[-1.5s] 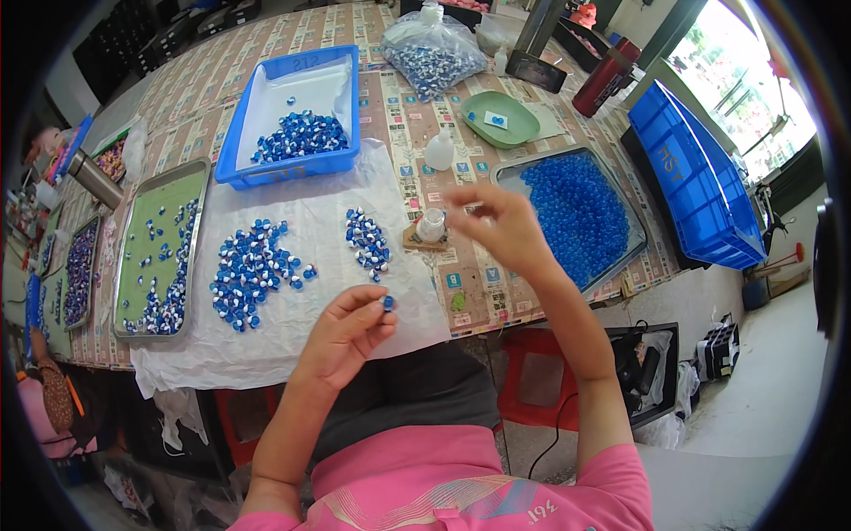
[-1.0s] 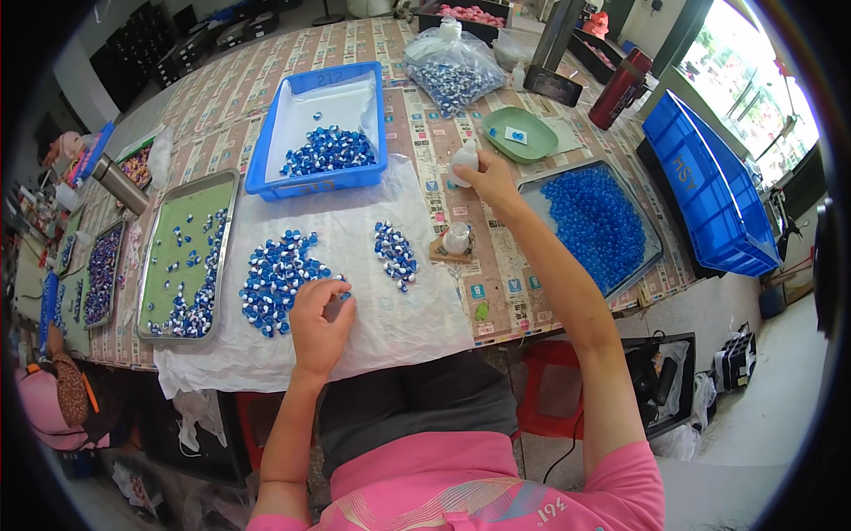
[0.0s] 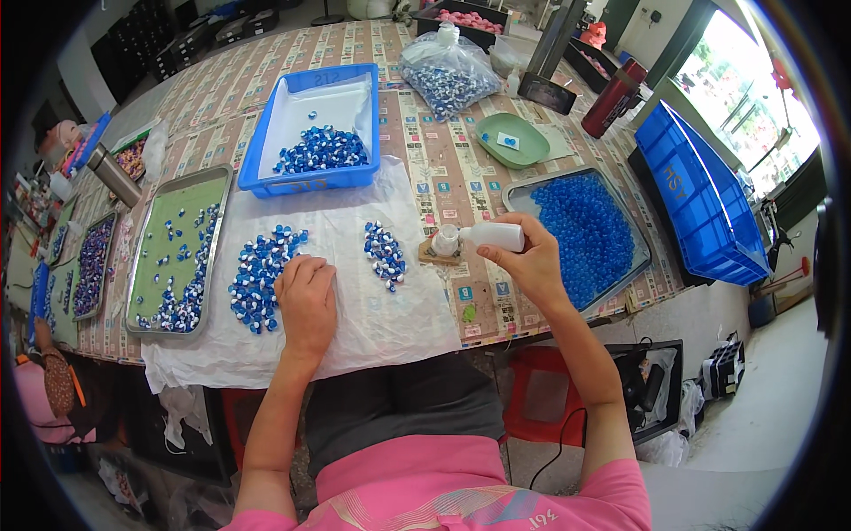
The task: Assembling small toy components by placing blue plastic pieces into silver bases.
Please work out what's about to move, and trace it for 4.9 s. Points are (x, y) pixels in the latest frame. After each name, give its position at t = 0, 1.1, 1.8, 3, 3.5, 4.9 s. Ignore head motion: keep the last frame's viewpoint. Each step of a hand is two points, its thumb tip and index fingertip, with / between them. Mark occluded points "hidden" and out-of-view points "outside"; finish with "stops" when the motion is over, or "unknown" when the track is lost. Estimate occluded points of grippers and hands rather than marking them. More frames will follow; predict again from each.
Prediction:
white plastic glue bottle: (495, 236) (492, 229) (465, 177) (456, 175) stops
left hand: (326, 282)/(330, 271) (337, 289)/(341, 279) (363, 308)/(367, 300) (450, 317)/(452, 309) (431, 300)/(436, 293) (402, 290)/(399, 276)
right hand: (480, 250)/(493, 225) (492, 242)/(496, 222) (479, 199)/(487, 179) (597, 277)/(598, 266) (597, 270)/(602, 255) (446, 274)/(448, 259)

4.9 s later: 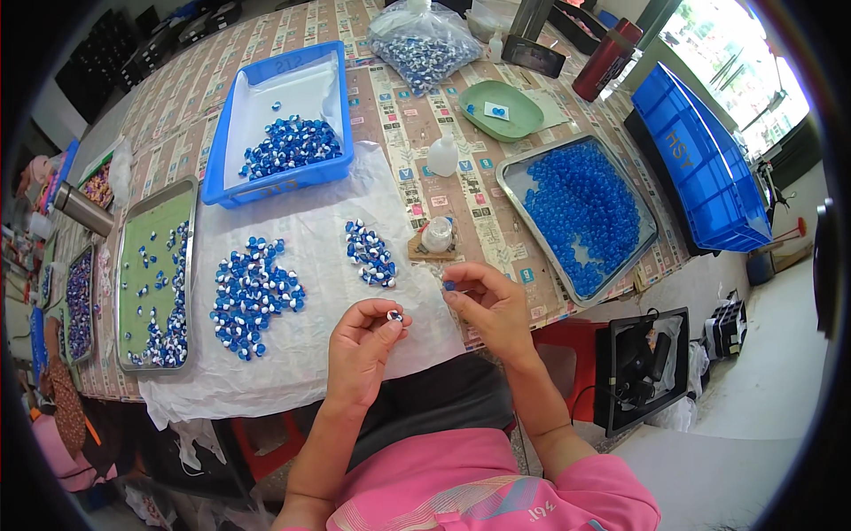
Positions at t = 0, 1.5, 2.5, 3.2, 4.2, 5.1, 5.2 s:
small blue plastic piece: (449, 285) (410, 237) (396, 325) (413, 330) hidden hidden hidden
small silver and white base: (395, 316) (385, 326) (393, 323) (409, 331) hidden hidden hidden
left hand: (395, 323)/(390, 305) (379, 336)/(384, 316) (386, 332)/(392, 313) (403, 338)/(407, 325) (339, 327)/(339, 307) (385, 312)/(386, 301) (390, 320)/(391, 306)
right hand: (448, 297)/(449, 279) (421, 241)/(415, 227) (410, 328)/(402, 317) (426, 337)/(419, 328) (563, 246)/(560, 234) (470, 313)/(466, 291) (466, 312)/(464, 290)

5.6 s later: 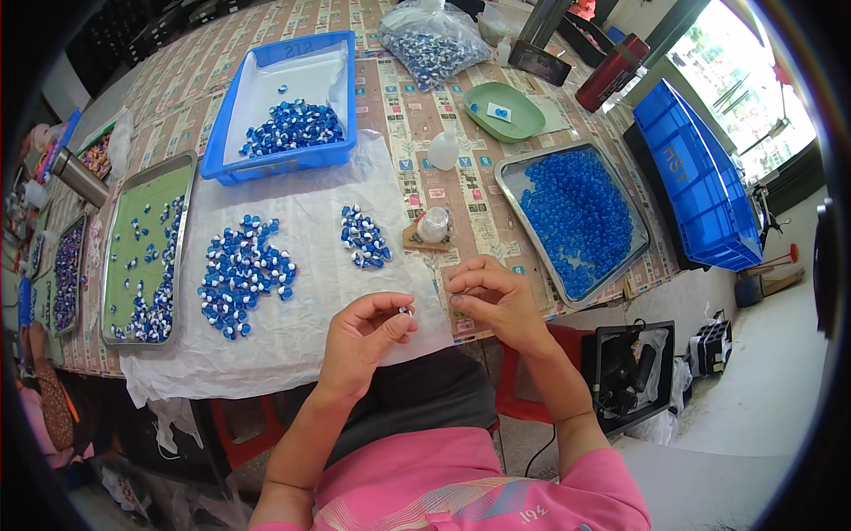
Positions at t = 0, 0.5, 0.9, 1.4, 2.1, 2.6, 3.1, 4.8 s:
small blue plastic piece: (452, 293) (460, 286) (457, 259) (423, 219) (411, 304) (407, 312) (406, 311) hidden
left hand: (406, 321)/(408, 302) (409, 319)/(415, 298) (402, 321)/(407, 304) (387, 320)/(396, 303) (389, 311)/(397, 296) (393, 318)/(400, 303) (390, 316)/(392, 304) (411, 296)/(407, 286)
right hand: (457, 303)/(449, 286) (464, 294)/(460, 279) (464, 265)/(461, 250) (433, 224)/(428, 212) (426, 313)/(421, 306) (423, 318)/(419, 312) (470, 307)/(463, 292) (481, 294)/(477, 276)

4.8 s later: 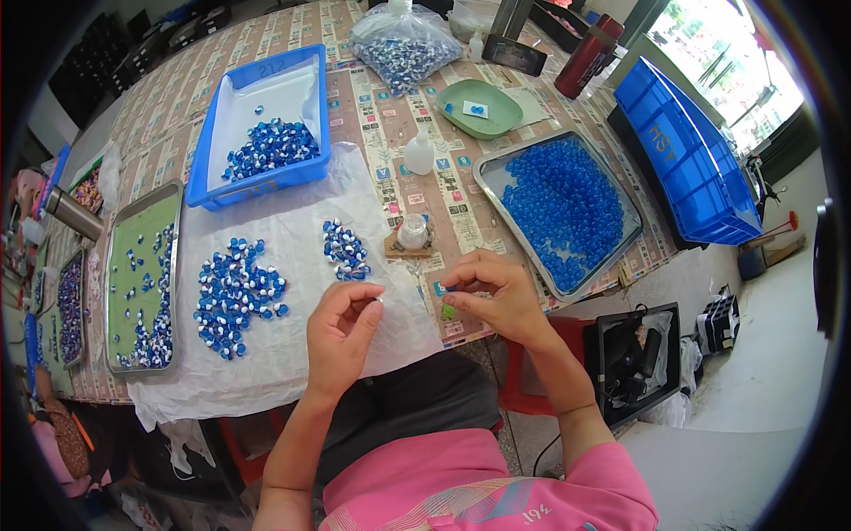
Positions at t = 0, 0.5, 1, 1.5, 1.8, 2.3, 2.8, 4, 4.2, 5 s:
small blue plastic piece: (443, 291) (433, 292) (434, 291) (421, 253) (396, 231) (387, 245) (378, 329) (343, 317) (312, 315) hidden
small silver and white base: (379, 299) (394, 331) (391, 328) (379, 329) (375, 329) (368, 328) (378, 324) (340, 318) (311, 315) hidden
left hand: (379, 306)/(375, 296) (384, 338)/(387, 317) (385, 337)/(390, 315) (370, 337)/(377, 318) (363, 334)/(370, 318) (361, 337)/(366, 317) (369, 333)/(376, 313) (335, 326)/(335, 313) (305, 323)/(306, 308) (347, 299)/(350, 283)
right hand: (451, 299)/(445, 281) (438, 302)/(429, 284) (435, 301)/(427, 285) (426, 263)/(420, 247) (402, 237)/(396, 221) (398, 246)/(390, 233) (395, 331)/(389, 323) (513, 247)/(507, 233) (544, 213)/(537, 200) (507, 232)/(501, 219)

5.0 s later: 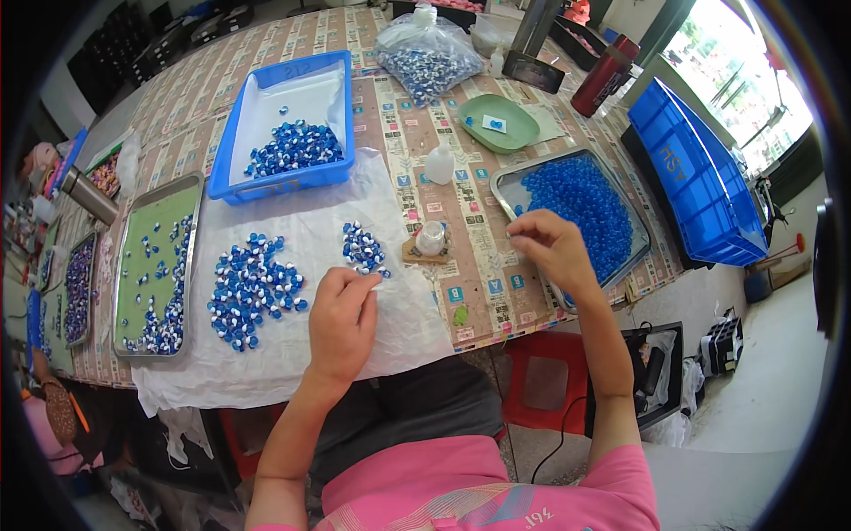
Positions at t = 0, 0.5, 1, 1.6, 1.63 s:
small blue plastic piece: hidden (477, 285) (453, 287) (436, 238) (433, 236)
small silver and white base: hidden hidden (389, 313) (396, 330) (396, 332)
left hand: (369, 295)/(373, 280) (394, 281)/(396, 271) (383, 320)/(387, 304) (383, 336)/(390, 322) (383, 339)/(389, 322)
right hand: (521, 241)/(516, 229) (479, 296)/(475, 273) (457, 299)/(449, 281) (442, 244)/(436, 231) (439, 242)/(432, 230)

